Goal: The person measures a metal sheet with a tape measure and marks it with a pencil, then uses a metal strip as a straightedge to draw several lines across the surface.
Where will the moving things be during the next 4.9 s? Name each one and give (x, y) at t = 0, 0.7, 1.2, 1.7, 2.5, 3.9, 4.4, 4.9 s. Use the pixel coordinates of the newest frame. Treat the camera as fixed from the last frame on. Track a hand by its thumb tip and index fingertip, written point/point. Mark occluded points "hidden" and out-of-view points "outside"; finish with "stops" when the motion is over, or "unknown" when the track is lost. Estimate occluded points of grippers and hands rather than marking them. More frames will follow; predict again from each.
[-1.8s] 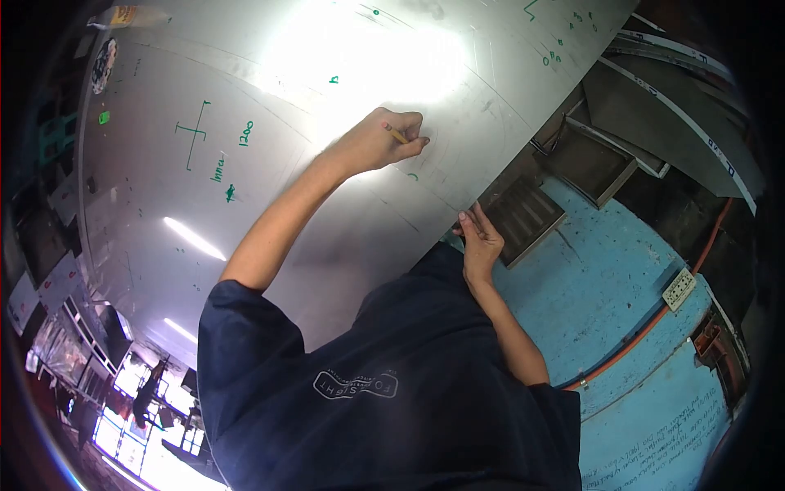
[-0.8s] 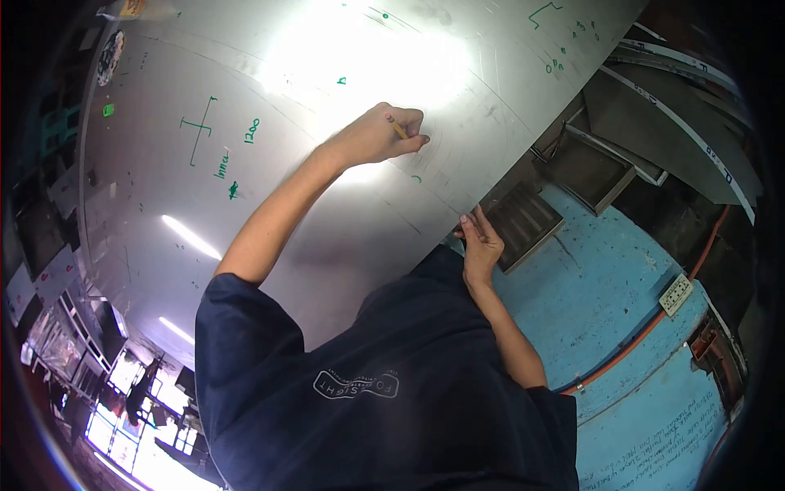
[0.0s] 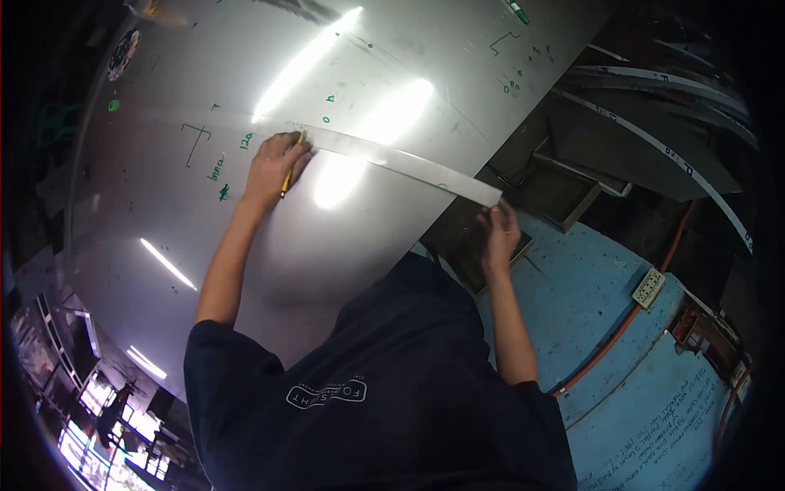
yellow pencil: (290, 176) (328, 273) (342, 278) (335, 272) (344, 271) (346, 264) stops
long metal strip: (337, 144) (364, 217) (367, 223) (357, 220) (346, 215) (363, 210) (367, 204) (369, 198)
left hand: (306, 157)/(305, 145) (341, 256)/(334, 243) (354, 264)/(350, 252) (346, 255)/(343, 245) (344, 256)/(329, 254) (352, 247)/(350, 237) stops
right hand: (494, 207)/(495, 198) (513, 96)/(512, 88) (472, 102)/(496, 79) (470, 99)/(493, 75) (462, 92)/(479, 67) (463, 99)/(485, 77) (464, 103)/(482, 78) (460, 104)/(478, 76)

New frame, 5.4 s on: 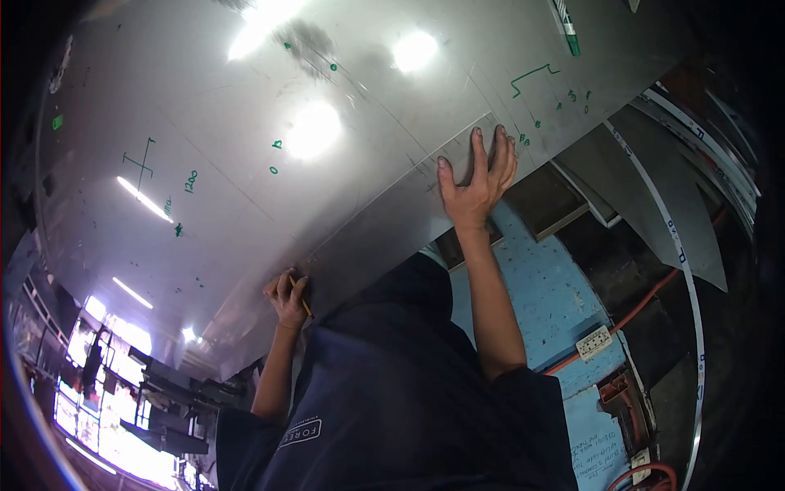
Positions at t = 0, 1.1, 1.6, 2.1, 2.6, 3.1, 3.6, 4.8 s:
yellow pencil: (300, 298) (303, 295) (304, 295) (306, 295) (305, 295) (305, 294) (304, 300) (410, 165)
long metal strip: (334, 245) (328, 251) (328, 254) (329, 251) (326, 252) (324, 256) (315, 261) (321, 235)
left hand: (304, 285)/(305, 278) (307, 285)/(307, 278) (307, 285)/(309, 276) (308, 285)/(308, 277) (309, 287)/(311, 278) (308, 279)/(308, 276) (309, 284)/(302, 276) (439, 163)/(416, 161)

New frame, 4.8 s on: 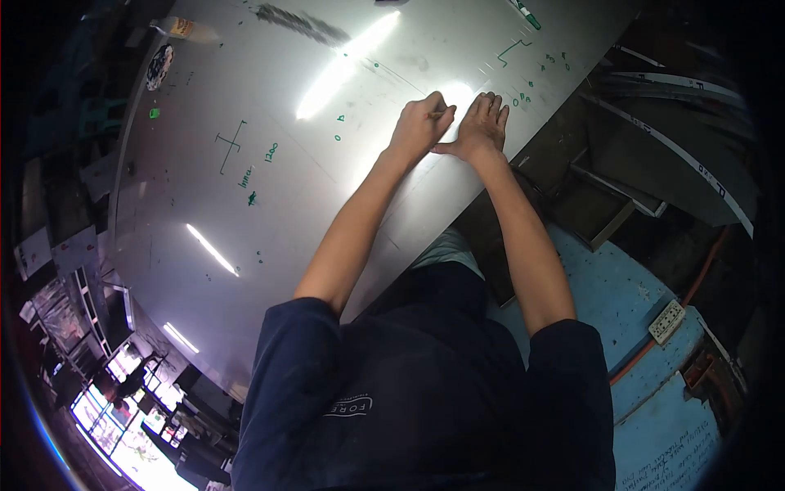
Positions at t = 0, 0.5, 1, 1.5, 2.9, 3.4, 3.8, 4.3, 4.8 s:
yellow pencil: (435, 115) (315, 261) (337, 290) (333, 292) stops
long metal strip: (374, 196) (348, 233) (369, 256) (376, 234) (382, 218) (381, 217) (382, 245) (376, 219) (381, 243)
left hand: (455, 110)/(439, 113) (335, 246)/(328, 243) (353, 285)/(336, 271) (349, 286)/(334, 272) (347, 283)/(330, 268) stops
right hand: (437, 149)/(484, 96) (436, 148)/(485, 95) (453, 169)/(501, 122) (449, 164)/(489, 111) (445, 155)/(482, 100) (443, 154)/(483, 100) unknown

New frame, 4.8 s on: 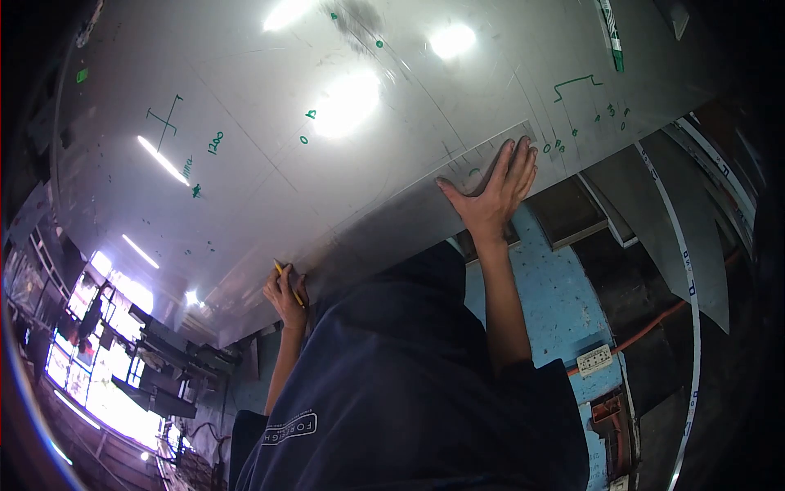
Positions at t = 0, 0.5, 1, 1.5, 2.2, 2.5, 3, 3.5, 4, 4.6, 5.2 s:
yellow pencil: (288, 284) (289, 284) (290, 284) (289, 284) (289, 283) (289, 283) (309, 254) (317, 257) (317, 258) (374, 195) (407, 194)
long metal strip: (343, 236) (344, 237) (343, 236) (340, 237) (338, 236) (342, 236) (342, 234) (342, 233) (342, 234) (371, 226) (355, 237)
left hand: (301, 276)/(288, 266) (300, 277)/(288, 265) (301, 277)/(288, 265) (301, 276)/(288, 265) (301, 276)/(288, 266) (301, 276)/(288, 266) (322, 250)/(315, 233) (336, 258)/(325, 241) (335, 258)/(325, 241) (388, 189)/(385, 182) (425, 193)/(413, 186)

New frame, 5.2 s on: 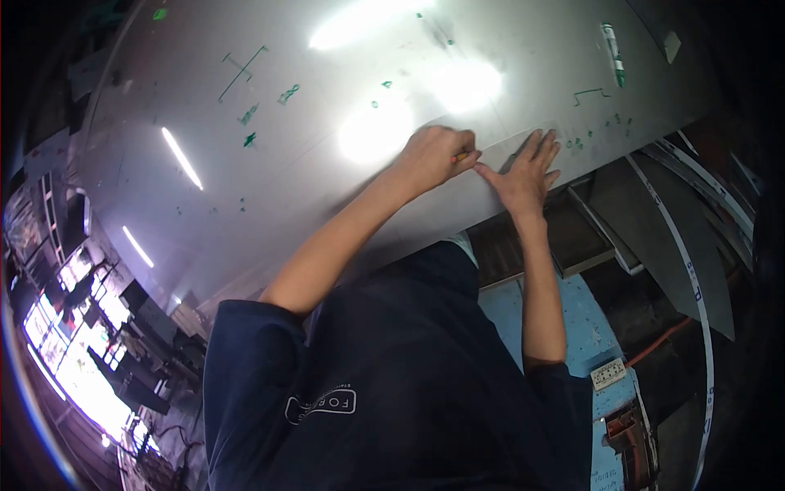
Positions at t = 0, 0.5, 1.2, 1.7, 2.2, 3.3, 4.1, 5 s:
yellow pencil: (461, 157) (389, 201) (283, 261) (297, 286) (290, 281) (302, 268) (316, 250) (316, 251)
long metal strip: (399, 209) (323, 246) (346, 249) (362, 252) (351, 246) (382, 223) (388, 215) (381, 217)
left hand: (478, 156)/(466, 152) (402, 199)/(391, 196) (296, 255)/(288, 243) (314, 286)/(299, 277) (308, 278)/(292, 270) (317, 269)/(308, 253) (331, 256)/(328, 236) (332, 258)/(329, 241)

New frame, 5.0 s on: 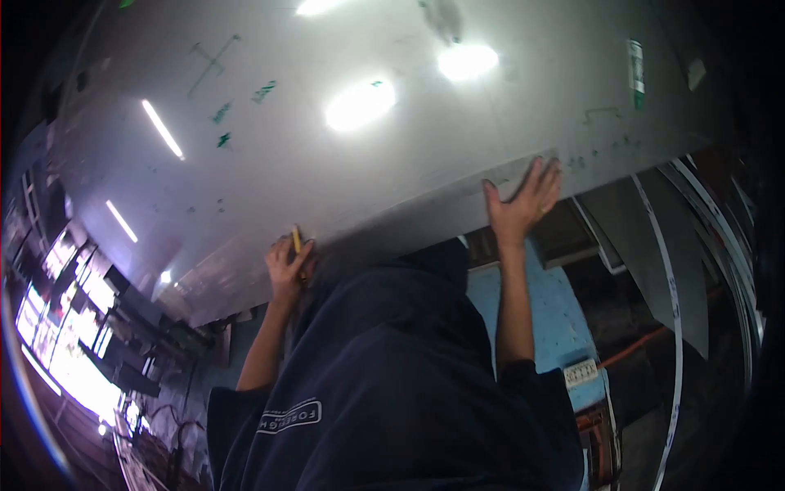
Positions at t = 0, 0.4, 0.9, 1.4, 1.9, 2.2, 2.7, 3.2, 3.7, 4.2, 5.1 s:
long metal strip: (365, 225) (322, 249) (368, 220) stops

